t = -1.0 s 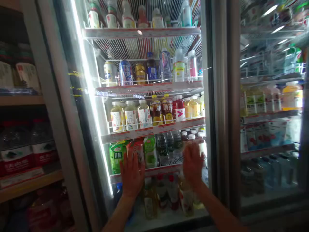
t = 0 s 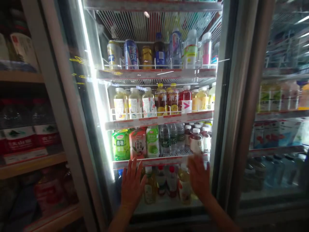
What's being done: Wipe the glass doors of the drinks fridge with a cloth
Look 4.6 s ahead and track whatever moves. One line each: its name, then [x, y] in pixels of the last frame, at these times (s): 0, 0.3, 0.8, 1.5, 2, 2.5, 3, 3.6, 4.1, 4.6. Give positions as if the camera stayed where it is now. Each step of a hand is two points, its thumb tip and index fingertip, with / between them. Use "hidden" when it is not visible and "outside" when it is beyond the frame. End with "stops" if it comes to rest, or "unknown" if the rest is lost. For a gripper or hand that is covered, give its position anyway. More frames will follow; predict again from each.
small beige cloth: [196, 159] [172, 164] [157, 139] [113, 150] [88, 174] [139, 107] [210, 102] [202, 104] [201, 95] [183, 129]
left hand: [144, 174]/[142, 161] [143, 175]/[140, 162] [124, 179]/[121, 166] [94, 179]/[91, 165] [79, 172]/[73, 158] [98, 139]/[91, 125] [131, 128]/[121, 116] [132, 128]/[119, 114] [132, 129]/[120, 115] [133, 133]/[121, 119]
right hand: [188, 171]/[186, 161] [177, 173]/[170, 163] [158, 168]/[147, 161] [119, 175]/[107, 170] [98, 173]/[85, 169] [140, 127]/[130, 116] [188, 115]/[192, 101] [191, 118]/[191, 104] [190, 113]/[189, 99] [181, 140]/[179, 129]

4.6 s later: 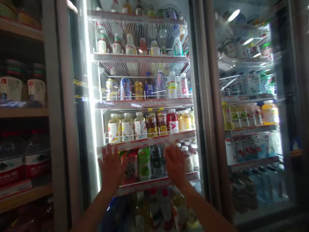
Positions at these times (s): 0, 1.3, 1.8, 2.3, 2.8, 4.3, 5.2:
small beige cloth: [171, 150] [183, 166] [191, 182] [161, 204] [148, 164] [83, 167] [162, 119]
left hand: [126, 157]/[116, 145] [134, 182]/[128, 169] [138, 193]/[135, 180] [133, 206]/[134, 191] [121, 212]/[127, 196] [70, 200]/[65, 183] [107, 153]/[102, 139]
right hand: [171, 161]/[167, 150] [177, 179]/[174, 168] [184, 194]/[183, 182] [166, 209]/[157, 202] [153, 187]/[143, 181] [91, 188]/[76, 183] [150, 137]/[147, 125]

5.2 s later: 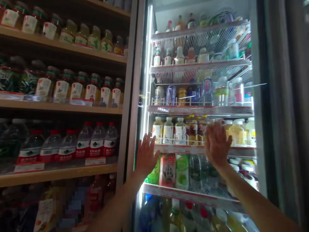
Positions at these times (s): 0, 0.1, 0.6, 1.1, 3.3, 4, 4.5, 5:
small beige cloth: [215, 127] [192, 135] [223, 127] [247, 122] [166, 110] [166, 113] [205, 137] [168, 136]
left hand: [157, 150]/[155, 137] [164, 148]/[163, 135] [214, 146]/[213, 130] [242, 134]/[243, 124] [164, 118]/[168, 110] [177, 128]/[176, 118] [194, 148]/[195, 136] [173, 151]/[177, 141]
right hand: [197, 143]/[197, 131] [196, 148]/[192, 137] [218, 142]/[221, 128] [244, 147]/[257, 134] [229, 142]/[228, 131] [227, 141]/[226, 129] [224, 144]/[224, 130] [210, 147]/[209, 134]

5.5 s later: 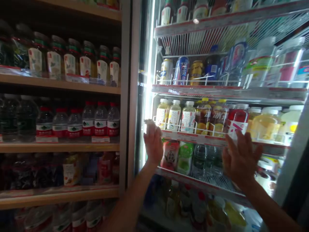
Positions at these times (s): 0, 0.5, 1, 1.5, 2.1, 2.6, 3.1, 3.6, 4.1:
small beige cloth: [150, 126] [175, 140] [188, 126] [171, 80] [219, 87] [169, 93] [169, 138] [188, 174] [188, 146]
left hand: [168, 143]/[172, 133] [172, 151]/[180, 144] [177, 135]/[187, 127] [181, 102]/[187, 89] [207, 103]/[213, 90] [183, 113]/[184, 100] [171, 153]/[177, 145] [174, 177]/[185, 175] [188, 162]/[190, 149]
right hand: [220, 148]/[223, 134] [217, 156]/[216, 142] [220, 144]/[222, 129] [232, 131]/[231, 118] [242, 120]/[252, 103] [249, 128]/[258, 111] [222, 148]/[228, 132] [210, 169]/[216, 156] [188, 179]/[188, 166]

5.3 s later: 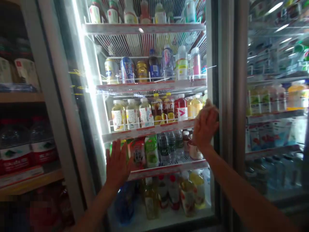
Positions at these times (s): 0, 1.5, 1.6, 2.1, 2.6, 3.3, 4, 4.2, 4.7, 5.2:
small beige cloth: [209, 110] [200, 147] [215, 144] [185, 162] [214, 129] [220, 121] [213, 103] [201, 106] [208, 88] [164, 105]
left hand: [133, 155]/[126, 142] [148, 174]/[141, 163] [148, 174]/[141, 163] [148, 175]/[141, 164] [144, 175]/[141, 163] [147, 153]/[141, 141] [148, 137]/[141, 123] [147, 138]/[141, 124] [148, 128]/[141, 113] [143, 122]/[136, 108]
right hand: [189, 126]/[194, 114] [193, 161]/[195, 152] [197, 159]/[203, 149] [188, 171]/[187, 161] [200, 144]/[203, 133] [203, 137]/[207, 126] [197, 123]/[201, 110] [197, 119]/[199, 106] [197, 108]/[199, 95] [174, 111]/[169, 101]

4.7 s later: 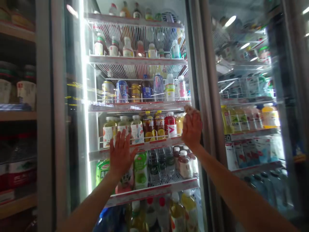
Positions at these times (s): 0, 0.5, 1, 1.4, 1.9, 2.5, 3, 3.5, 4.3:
small beige cloth: [190, 111] [153, 124] [165, 104] [148, 107] [123, 161] [130, 157] [132, 210] [168, 142] [200, 145]
left hand: [137, 147]/[131, 132] [131, 141]/[126, 127] [124, 144]/[116, 129] [111, 155]/[102, 139] [106, 169]/[100, 153] [101, 192]/[100, 175] [108, 203]/[108, 186] [134, 182]/[132, 164] [154, 175]/[152, 159]
right hand: [182, 128]/[183, 117] [162, 131]/[158, 121] [154, 124]/[153, 113] [142, 129]/[140, 118] [135, 162]/[124, 153] [137, 181]/[127, 172] [148, 198]/[135, 194] [166, 170]/[160, 159] [195, 166]/[198, 156]

